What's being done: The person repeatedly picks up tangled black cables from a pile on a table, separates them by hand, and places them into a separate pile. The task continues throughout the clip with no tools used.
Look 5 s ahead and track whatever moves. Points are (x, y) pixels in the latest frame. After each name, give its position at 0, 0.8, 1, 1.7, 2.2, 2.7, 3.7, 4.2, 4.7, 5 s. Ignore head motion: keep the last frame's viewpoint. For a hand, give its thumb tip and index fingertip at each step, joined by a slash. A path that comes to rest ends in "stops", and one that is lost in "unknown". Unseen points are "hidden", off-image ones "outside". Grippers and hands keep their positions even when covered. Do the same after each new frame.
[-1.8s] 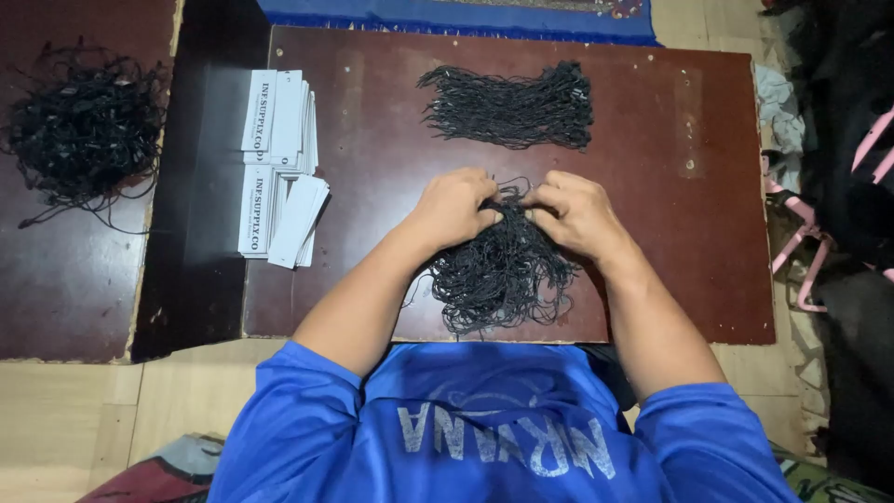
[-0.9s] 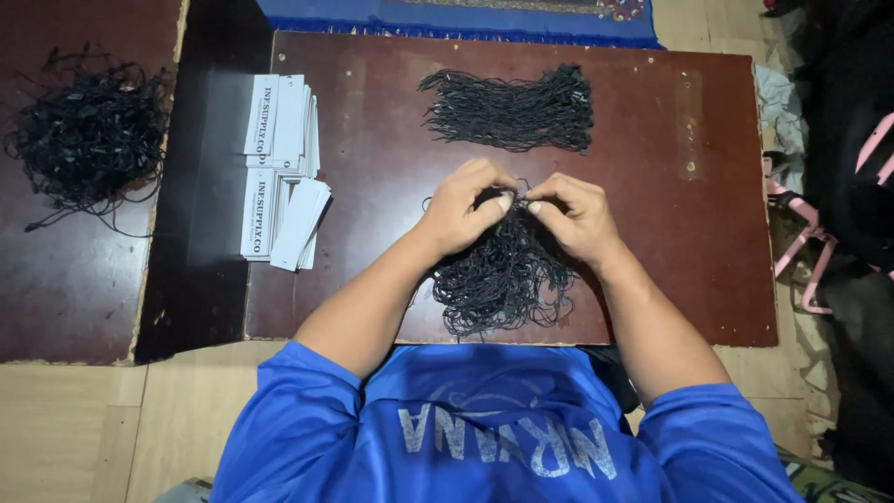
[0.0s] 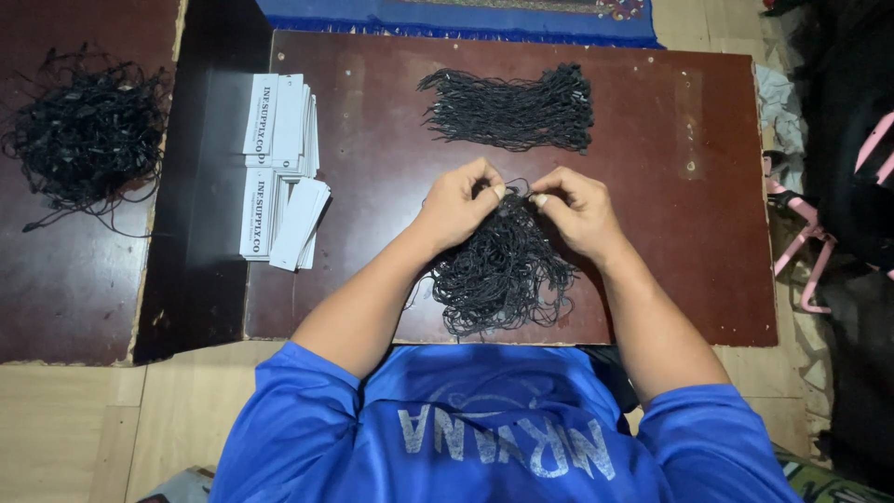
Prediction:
thin black cord: (518, 182) (521, 198) (520, 201) (528, 193) (530, 166) (525, 176) (511, 163) (510, 162) stops
left hand: (500, 191)/(500, 191) (515, 200)/(511, 200) (517, 202)/(515, 208) (534, 223)/(537, 170) (482, 167)/(485, 167) (493, 186)/(483, 186) (444, 174)/(444, 178) (454, 187)/(445, 173) (452, 182)/(443, 159) (452, 185)/(440, 156)
right hand: (538, 194)/(533, 189) (528, 202)/(528, 198) (520, 206)/(520, 200) (532, 195)/(534, 190) (588, 161)/(586, 158) (576, 166)/(574, 161) (584, 176)/(572, 171) (580, 178)/(567, 172) (580, 175)/(573, 170) (582, 175)/(576, 169)

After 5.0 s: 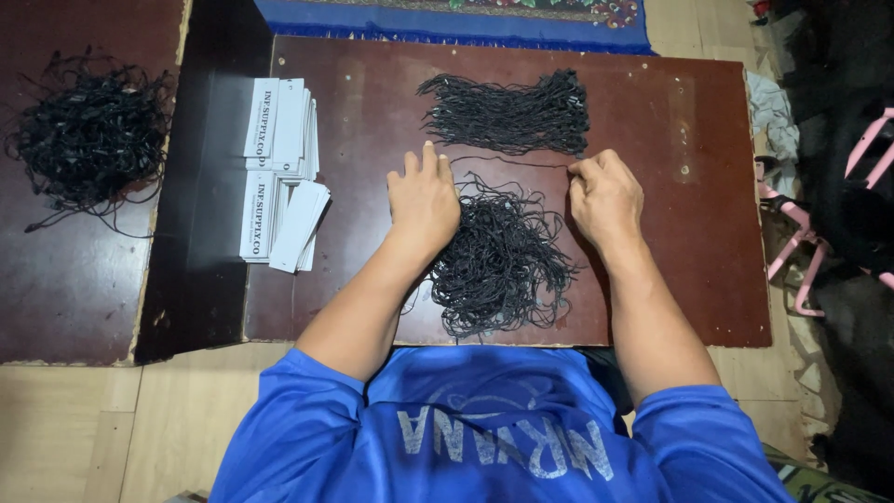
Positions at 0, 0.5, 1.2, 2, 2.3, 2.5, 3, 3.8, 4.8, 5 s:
left hand: (449, 190)/(438, 161) (444, 186)/(430, 152) (461, 181)/(485, 155) (447, 177)/(441, 146) (450, 177)/(441, 145) (450, 176)/(442, 140) (449, 178)/(439, 146) (487, 201)/(484, 194) (517, 225)/(520, 218) (505, 208)/(512, 209)
right hand: (577, 179)/(572, 174) (579, 179)/(577, 172) (575, 179)/(575, 172) (577, 179)/(576, 161) (576, 180)/(578, 160) (576, 179)/(578, 160) (562, 182)/(565, 166) (517, 203)/(515, 197) (522, 209)/(528, 205) (536, 201)/(547, 194)

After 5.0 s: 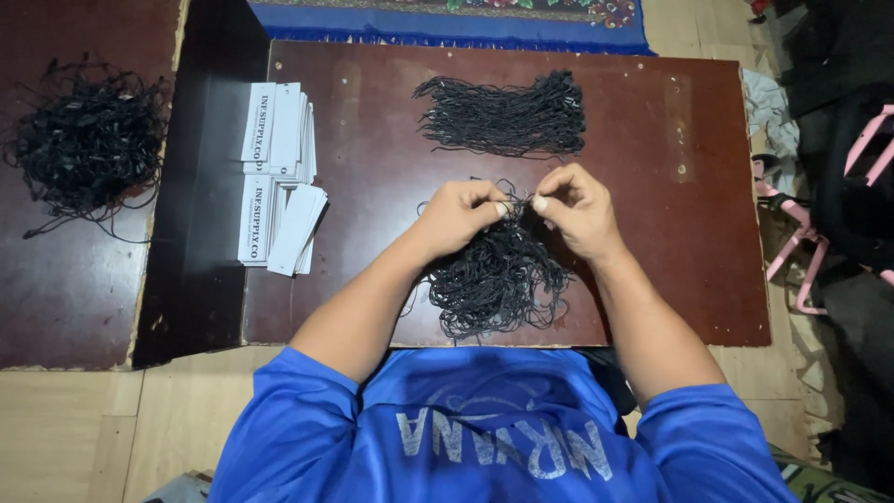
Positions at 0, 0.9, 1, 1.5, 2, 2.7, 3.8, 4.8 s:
thin black cord: (522, 200) (525, 198) (521, 199) (522, 185) (505, 176) (502, 178) (503, 168) (503, 157)
left hand: (503, 208)/(510, 209) (533, 229)/(526, 200) (534, 239)/(526, 219) (488, 191)/(490, 196) (447, 174)/(440, 170) (434, 183)/(437, 187) (430, 176)/(439, 175) (437, 175)/(441, 157)
right hand: (535, 201)/(545, 193) (531, 200)/(531, 192) (528, 201)/(527, 195) (570, 171)/(572, 159) (570, 175)/(562, 167) (577, 188)/(565, 184) (580, 183)/(566, 177) (573, 183)/(566, 168)

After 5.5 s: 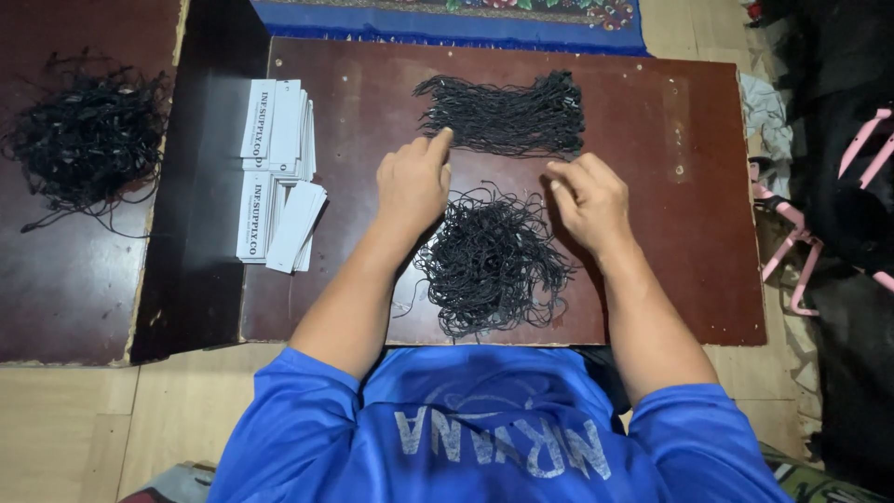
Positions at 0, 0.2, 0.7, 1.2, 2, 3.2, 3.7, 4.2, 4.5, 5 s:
thin black cord: hidden hidden (510, 218) (523, 207) (535, 186) (500, 172) stops
left hand: (446, 166)/(449, 135) (494, 201)/(491, 194) (478, 224)/(482, 216) (477, 225)/(484, 216) (509, 208)/(520, 211) (437, 171)/(430, 170) (434, 171)/(428, 169) (415, 170)/(417, 164) (415, 173)/(423, 171) (418, 167)/(426, 171)
right hand: (554, 180)/(548, 168) (528, 208)/(526, 202) (525, 226)/(521, 219) (557, 185)/(553, 181) (578, 166)/(579, 167) (561, 181)/(564, 176) (561, 181)/(564, 176) (574, 179)/(567, 170) (574, 183)/(562, 183) (578, 179)/(567, 176)

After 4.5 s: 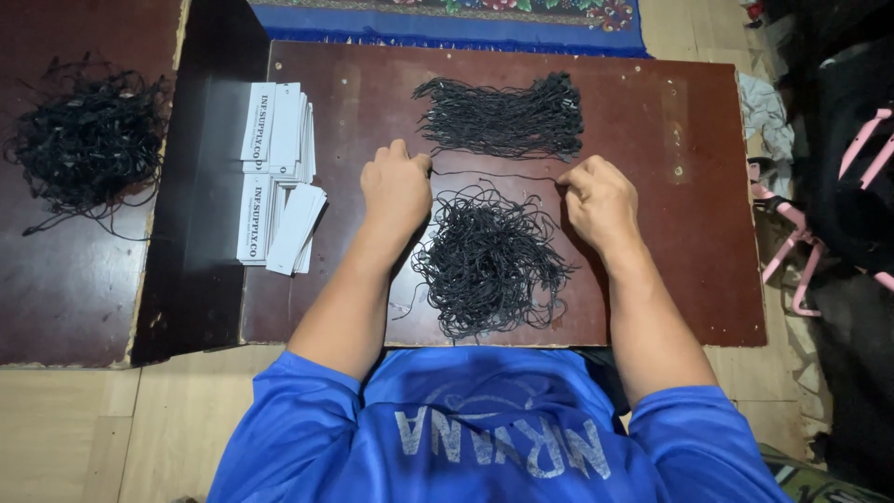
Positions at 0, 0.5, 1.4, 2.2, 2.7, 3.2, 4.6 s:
thin black cord: (496, 175) (497, 169) (502, 164) (501, 157) (501, 156) (501, 159) hidden
left hand: (416, 175)/(423, 174) (418, 170)/(427, 173) (430, 179)/(437, 165) (431, 178)/(433, 155) (428, 174)/(433, 152) (445, 176)/(447, 165) (486, 241)/(486, 213)
right hand: (574, 185)/(562, 185) (578, 181)/(567, 177) (578, 180)/(569, 172) (573, 182)/(570, 166) (572, 181)/(570, 164) (533, 203)/(524, 194) (501, 223)/(493, 215)

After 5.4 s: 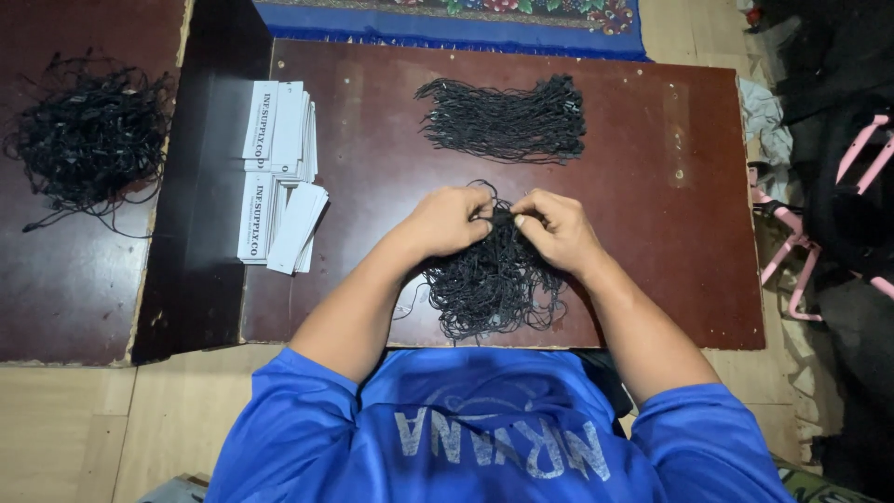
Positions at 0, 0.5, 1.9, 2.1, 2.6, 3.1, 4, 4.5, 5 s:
left hand: (489, 226)/(483, 221) (494, 210)/(492, 190) (510, 237)/(495, 203) (497, 235)/(495, 219) (514, 224)/(505, 203) (502, 225)/(504, 223) (515, 241)/(510, 220) (509, 221)/(506, 220) (507, 219)/(504, 218)

